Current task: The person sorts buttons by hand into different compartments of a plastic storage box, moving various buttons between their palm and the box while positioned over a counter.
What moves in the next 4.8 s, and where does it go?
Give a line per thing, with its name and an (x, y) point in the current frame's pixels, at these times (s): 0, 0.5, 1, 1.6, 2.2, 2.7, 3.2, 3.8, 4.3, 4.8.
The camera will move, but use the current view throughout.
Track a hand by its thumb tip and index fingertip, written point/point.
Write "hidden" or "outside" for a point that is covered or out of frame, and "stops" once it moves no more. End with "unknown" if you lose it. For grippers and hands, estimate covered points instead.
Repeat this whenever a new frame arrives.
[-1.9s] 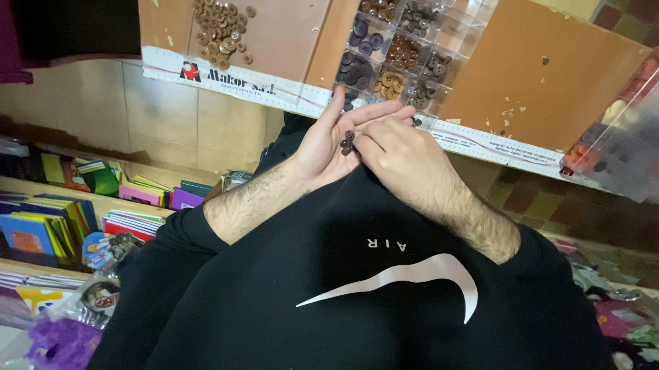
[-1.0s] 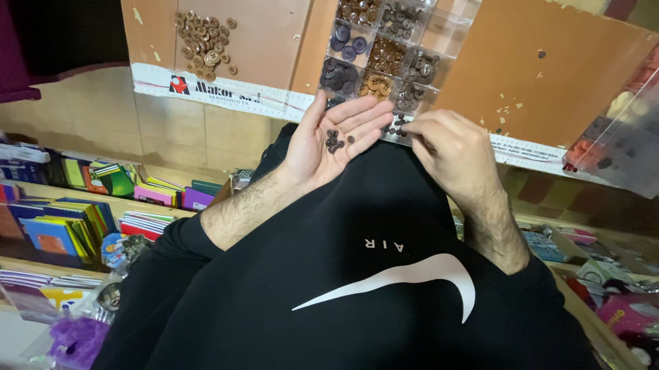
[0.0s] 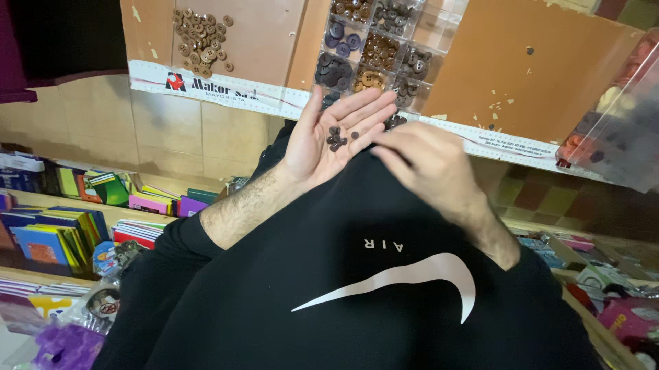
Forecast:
bunch of small dark buttons: (336, 139) (343, 146) (334, 156) (339, 147) (336, 138) (332, 139) (332, 139) (334, 137) (331, 146) (335, 143)
left hand: (314, 85)/(378, 90) (336, 97)/(390, 100) (340, 105)/(382, 109) (347, 107)/(386, 117) (331, 95)/(375, 102) (324, 96)/(368, 100) (322, 96)/(367, 100) (315, 93)/(368, 95) (320, 93)/(378, 95) (331, 86)/(384, 85)
right hand: (377, 144)/(374, 141) (349, 153)/(354, 136) (339, 152)/(340, 144) (351, 158)/(345, 152) (403, 128)/(394, 123) (401, 123)/(394, 119) (405, 119)/(393, 120) (400, 121)/(395, 122) (341, 142)/(342, 127) (346, 126)/(345, 124)

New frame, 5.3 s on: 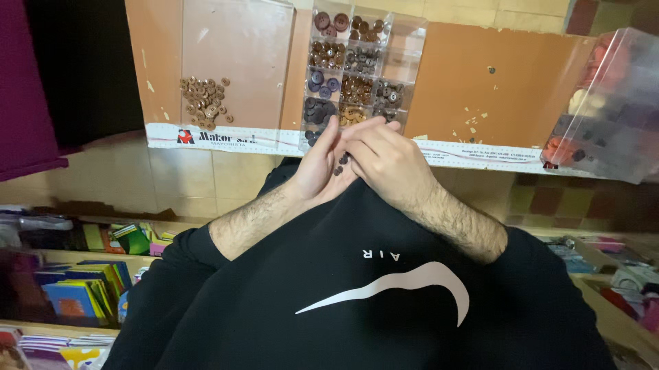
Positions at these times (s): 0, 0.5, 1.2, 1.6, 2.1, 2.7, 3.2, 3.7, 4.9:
bunch of small dark buttons: (342, 163) (341, 159) (326, 145) (327, 148) (327, 160) (324, 167) (324, 177) (316, 182) (379, 142)
left hand: (334, 116)/(382, 115) (328, 111)/(381, 111) (293, 98)/(357, 94) (288, 102)/(356, 97) (288, 114)/(359, 107) (287, 112)/(358, 105) (290, 123)/(355, 120) (274, 131)/(344, 125) (275, 139)/(335, 140)
right hand: (344, 151)/(346, 144) (351, 146)/(352, 143) (386, 148)/(381, 146) (381, 148)/(380, 147) (336, 147)/(337, 145) (325, 156)/(326, 153) (339, 164)/(335, 159) (385, 144)/(383, 146) (389, 144)/(389, 144)

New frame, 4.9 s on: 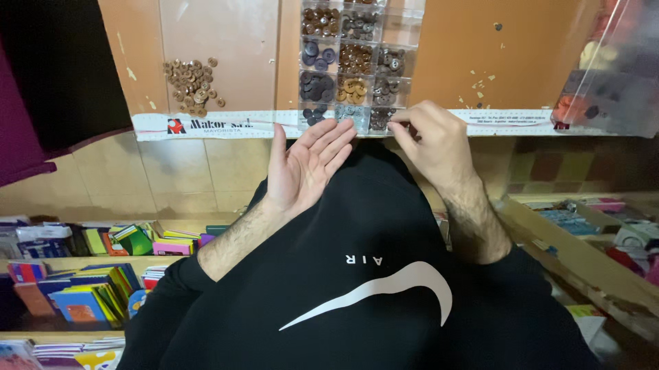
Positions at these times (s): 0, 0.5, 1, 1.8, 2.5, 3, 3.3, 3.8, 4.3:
left hand: (272, 125)/(335, 121) (312, 137)/(334, 139) (257, 138)/(258, 178) (191, 130)/(183, 139) (189, 100)/(176, 89) (185, 96)/(177, 90) (182, 94)/(177, 92) (168, 100)/(165, 99) (179, 108)/(176, 108)
right hand: (391, 120)/(392, 120) (378, 130)/(389, 131) (299, 160)/(318, 163) (238, 127)/(221, 112) (227, 82)/(209, 47) (225, 79)/(207, 56) (219, 78)/(192, 48) (217, 96)/(183, 76) (219, 100)/(188, 83)

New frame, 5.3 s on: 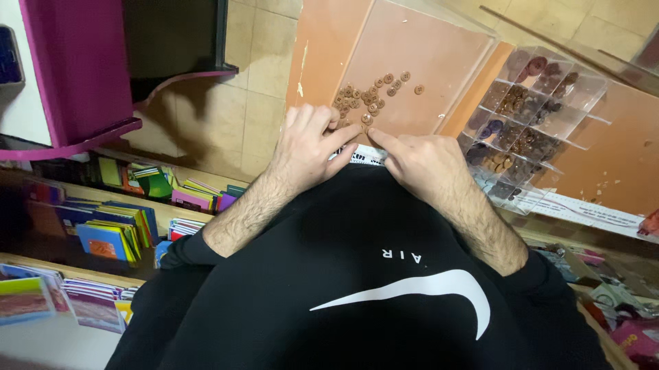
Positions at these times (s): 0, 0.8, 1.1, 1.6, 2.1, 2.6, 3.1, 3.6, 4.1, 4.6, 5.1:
pile of tan buttons: (364, 101) (362, 104) (364, 103) (363, 101) (364, 101) (366, 101) (363, 102) (368, 116) stops
left hand: (357, 142)/(356, 132) (320, 121)/(322, 120) (323, 122)/(325, 120) (324, 121)/(324, 120) (340, 143)/(346, 143) (339, 138)/(337, 126) (336, 130)/(336, 125) (345, 136)/(341, 124) (375, 165)/(375, 165) (375, 199)/(376, 199) (346, 164)/(345, 167)
right hand: (393, 150)/(372, 132) (393, 152)/(374, 135) (400, 135)/(377, 112) (397, 160)/(376, 149) (387, 153)/(362, 139) (369, 134)/(344, 120) (376, 127)/(367, 100) (439, 125)/(432, 115) (473, 162)/(460, 147) (487, 185)/(469, 175) (445, 157)/(439, 149)

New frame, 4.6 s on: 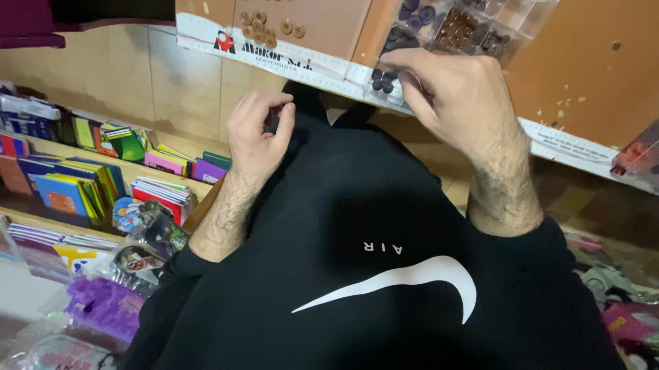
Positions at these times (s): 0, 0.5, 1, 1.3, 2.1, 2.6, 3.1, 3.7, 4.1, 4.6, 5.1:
pile of tan buttons: (266, 26) (266, 26) outside outside outside stops
handful of tan buttons: hidden hidden hidden hidden hidden (251, 50) (253, 51) (275, 71) (252, 66) stops
left hand: (288, 102)/(289, 102) (244, 49)/(244, 53) (234, 16)/(248, 40) outside/(243, 14) outside/(338, 13) outside/(298, 21) outside/(299, 14) (278, 25)/(318, 41) (257, 22)/(301, 46) (248, 21)/(291, 43) (242, 12)/(294, 35)
right hand: (408, 73)/(387, 60) (349, 26)/(341, 13) (299, 1)/outside outside (259, 34)/(254, 29) outside outside (249, 56)/(240, 41) (272, 7)/outside outside outside

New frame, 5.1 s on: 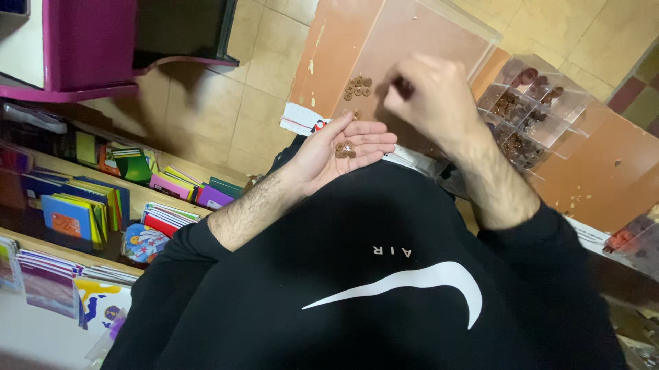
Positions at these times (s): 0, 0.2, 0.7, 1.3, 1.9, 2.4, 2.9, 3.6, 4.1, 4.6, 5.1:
left hand: (352, 112)/(385, 130) (350, 112)/(383, 126) (360, 120)/(385, 140) (357, 121)/(384, 139) (355, 121)/(384, 135) (347, 123)/(371, 130) (355, 132)/(368, 139) (350, 123)/(376, 140) (346, 119)/(371, 132) (353, 122)/(380, 140) (352, 121)/(379, 136)
right hand: (386, 81)/(384, 87) (363, 145)/(365, 147) (363, 100)/(361, 73) (376, 77)/(379, 78) (391, 77)/(391, 78) (351, 154)/(355, 158) (355, 132)/(356, 130) (357, 90)/(361, 88) (351, 156)/(358, 147) (373, 98)/(376, 92) (362, 157)/(363, 156)

